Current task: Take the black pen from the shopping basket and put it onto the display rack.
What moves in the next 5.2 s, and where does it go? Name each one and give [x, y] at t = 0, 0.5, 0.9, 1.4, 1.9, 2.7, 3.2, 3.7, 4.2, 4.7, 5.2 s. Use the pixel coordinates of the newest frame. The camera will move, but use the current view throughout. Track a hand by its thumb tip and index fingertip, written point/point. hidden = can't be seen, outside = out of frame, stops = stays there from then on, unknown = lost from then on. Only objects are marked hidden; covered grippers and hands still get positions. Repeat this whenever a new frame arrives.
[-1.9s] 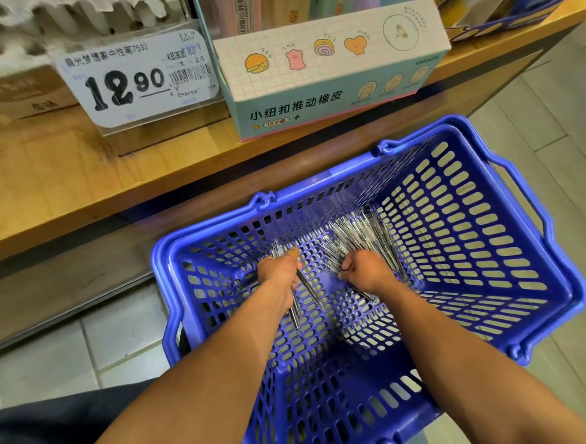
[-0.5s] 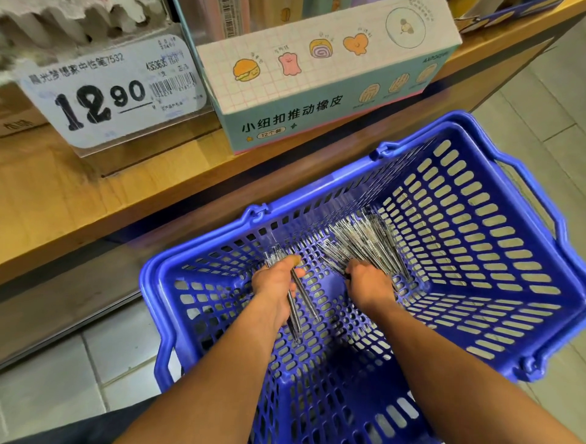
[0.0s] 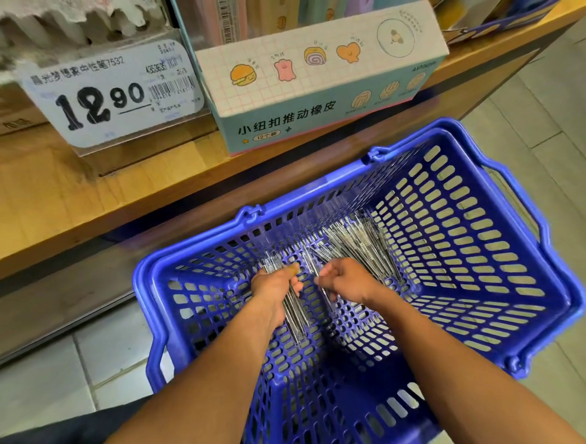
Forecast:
bunch of black pens: [287, 296] [293, 290] [294, 290] [294, 291] [298, 284] [302, 286] stops
black pen: hidden [325, 262] [330, 267] [304, 287] hidden hidden hidden hidden hidden hidden hidden
black pen: hidden hidden hidden hidden [337, 262] [316, 269] hidden hidden hidden hidden hidden
black pen: hidden hidden hidden hidden hidden hidden hidden [347, 270] [314, 295] hidden hidden
left hand: [299, 266]/[283, 271] [300, 264]/[292, 266] [299, 265]/[296, 267] [311, 247]/[293, 265] [305, 263]/[306, 262] [314, 251]/[314, 263] [309, 262]/[310, 264] [307, 262]/[309, 265] [317, 256]/[314, 271] [318, 270]/[305, 270] [313, 268]/[301, 269]
right hand: [316, 280]/[320, 281] [320, 268]/[322, 269] [343, 279]/[344, 277] [299, 293]/[304, 286] [336, 267]/[341, 266] [311, 275]/[318, 273] [353, 267]/[356, 263] [356, 270]/[362, 271] [319, 310]/[324, 309] [323, 299]/[320, 294] [351, 279]/[350, 275]

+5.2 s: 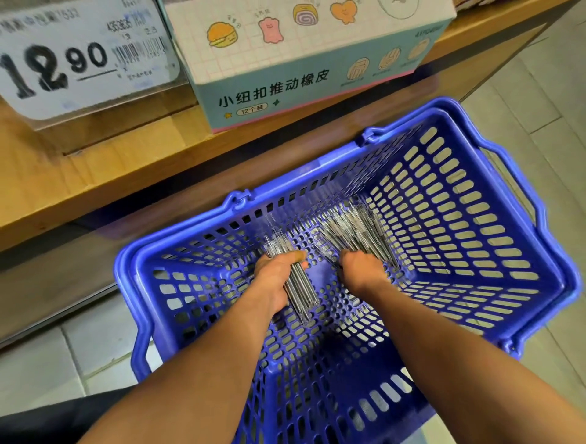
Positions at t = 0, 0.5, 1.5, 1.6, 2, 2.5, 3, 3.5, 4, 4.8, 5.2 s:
black pen: [334, 262] [308, 269] hidden hidden hidden hidden hidden hidden hidden hidden hidden
black pen: hidden hidden hidden hidden hidden [321, 261] [307, 269] hidden hidden hidden hidden
black pen: hidden hidden hidden hidden hidden hidden hidden [336, 242] [346, 260] hidden hidden
left hand: [307, 256]/[295, 257] [314, 237]/[293, 250] [307, 244]/[288, 253] [311, 236]/[288, 251] [307, 250]/[289, 254] [306, 255]/[298, 256] [316, 241]/[296, 250] [316, 254]/[301, 256] [309, 262]/[292, 261] unknown
right hand: [345, 267]/[345, 263] [304, 269]/[303, 263] [315, 260]/[319, 259] [308, 264]/[312, 261] [300, 263]/[306, 265] [324, 267]/[324, 264] [306, 274]/[306, 263] [336, 245]/[337, 243] [341, 247]/[344, 244] unknown

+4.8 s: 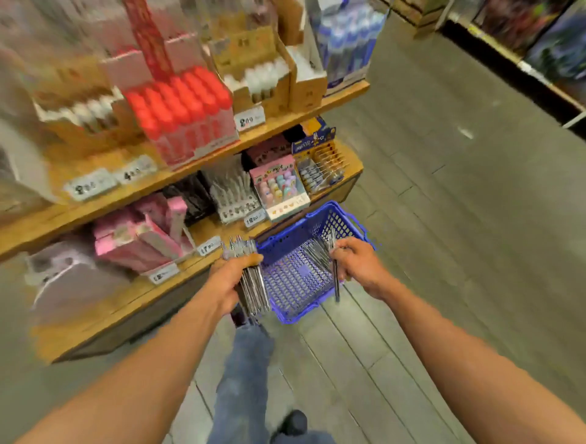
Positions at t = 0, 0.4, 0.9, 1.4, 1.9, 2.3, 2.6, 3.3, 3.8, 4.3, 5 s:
bunch of black pens: [249, 279] [68, 314] outside outside outside outside outside outside outside outside outside
black pen: [335, 267] [246, 269] outside outside outside outside hidden hidden hidden hidden hidden
left hand: [264, 262]/[258, 258] [88, 279]/[98, 280] outside outside outside outside outside outside outside outside outside
right hand: [331, 256]/[332, 257] [236, 247]/[241, 249] outside outside outside outside outside outside outside outside outside

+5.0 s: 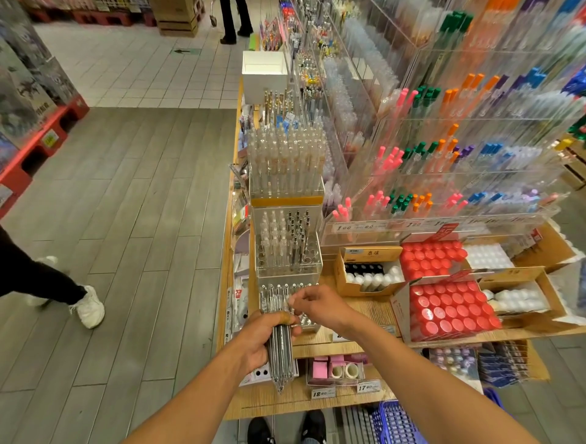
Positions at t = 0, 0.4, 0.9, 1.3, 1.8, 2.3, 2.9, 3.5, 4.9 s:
bunch of black pens: [279, 341] [280, 341] [270, 342] [269, 343] [274, 342] [278, 345] [263, 343] [267, 341] [262, 347]
black pen: hidden [292, 322] [305, 290] [304, 293] hidden hidden hidden hidden hidden
black pen: hidden hidden hidden hidden hidden [291, 323] [296, 292] hidden hidden
left hand: [297, 323]/[300, 323] [299, 321]/[302, 321] [284, 319]/[284, 319] [282, 323]/[284, 322] [289, 327]/[289, 320] [294, 328]/[292, 323] [282, 316]/[279, 320] [286, 315]/[278, 315] [271, 320]/[276, 322]
right hand: [287, 299]/[288, 306] [287, 299]/[288, 303] [309, 274]/[311, 276] [302, 292]/[301, 286] [280, 298]/[281, 296] [286, 301]/[293, 309] [301, 289]/[296, 284] [278, 290]/[278, 292] [288, 287]/[292, 284]

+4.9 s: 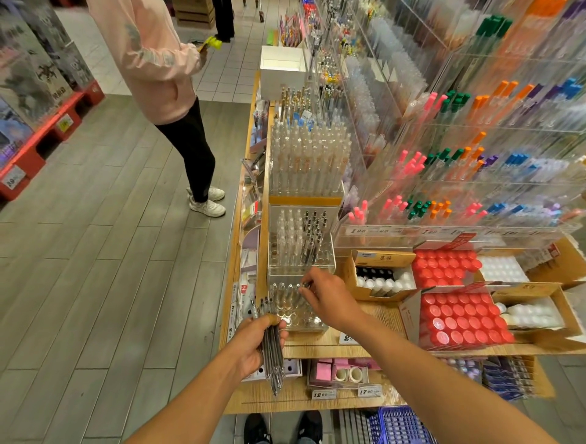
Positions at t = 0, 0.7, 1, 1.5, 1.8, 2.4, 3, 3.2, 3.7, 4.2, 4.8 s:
bunch of black pens: [271, 346] [274, 340] [276, 340] [278, 334] [268, 341] [266, 341] [263, 342] [263, 343] [264, 342] [267, 339] [256, 351]
black pen: hidden hidden hidden [287, 318] [303, 287] [298, 288] [293, 289] [293, 286] hidden hidden hidden
black pen: hidden hidden hidden hidden hidden hidden hidden hidden hidden [274, 320] [290, 293]
left hand: [281, 320]/[286, 321] [286, 313]/[291, 317] [288, 315]/[292, 319] [293, 312]/[293, 310] [282, 313]/[274, 309] [277, 306]/[280, 310] [271, 307]/[274, 308] [270, 307]/[272, 307] [270, 306]/[273, 307] [284, 311]/[281, 309] [267, 318]/[269, 321]
right hand: [300, 287]/[304, 284] [296, 297]/[293, 288] [296, 294]/[294, 289] [283, 296]/[286, 301] [304, 266]/[308, 259] [295, 288]/[297, 280] [290, 290]/[290, 281] [291, 286]/[291, 276] [286, 295]/[288, 289] [277, 294]/[277, 288] [301, 264]/[302, 264]

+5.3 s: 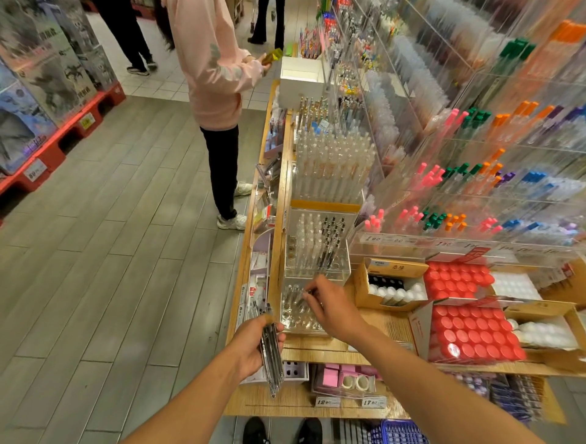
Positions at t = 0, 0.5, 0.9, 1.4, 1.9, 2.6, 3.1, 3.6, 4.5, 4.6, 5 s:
bunch of black pens: [270, 350] [270, 347] [271, 347] [271, 344] [273, 347] [261, 358] [263, 356] [272, 351] [295, 359] [294, 359] [292, 364]
black pen: hidden hidden hidden hidden [281, 317] [293, 290] [291, 296] hidden hidden hidden hidden
left hand: [277, 318]/[282, 320] [277, 315]/[281, 316] [279, 317]/[283, 317] [285, 314]/[281, 314] [283, 308]/[293, 312] [268, 328]/[272, 327] [272, 326]/[275, 326] [289, 321]/[283, 321] [308, 332]/[309, 332] [308, 332]/[307, 331] [308, 338]/[305, 336]
right hand: [303, 293]/[307, 293] [297, 285]/[301, 284] [297, 289]/[299, 288] [292, 290]/[289, 288] [288, 290]/[290, 289] [294, 285]/[295, 281] [290, 293]/[292, 292] [293, 303]/[291, 297] [353, 295]/[351, 290] [349, 298]/[348, 294] [340, 313]/[342, 309]

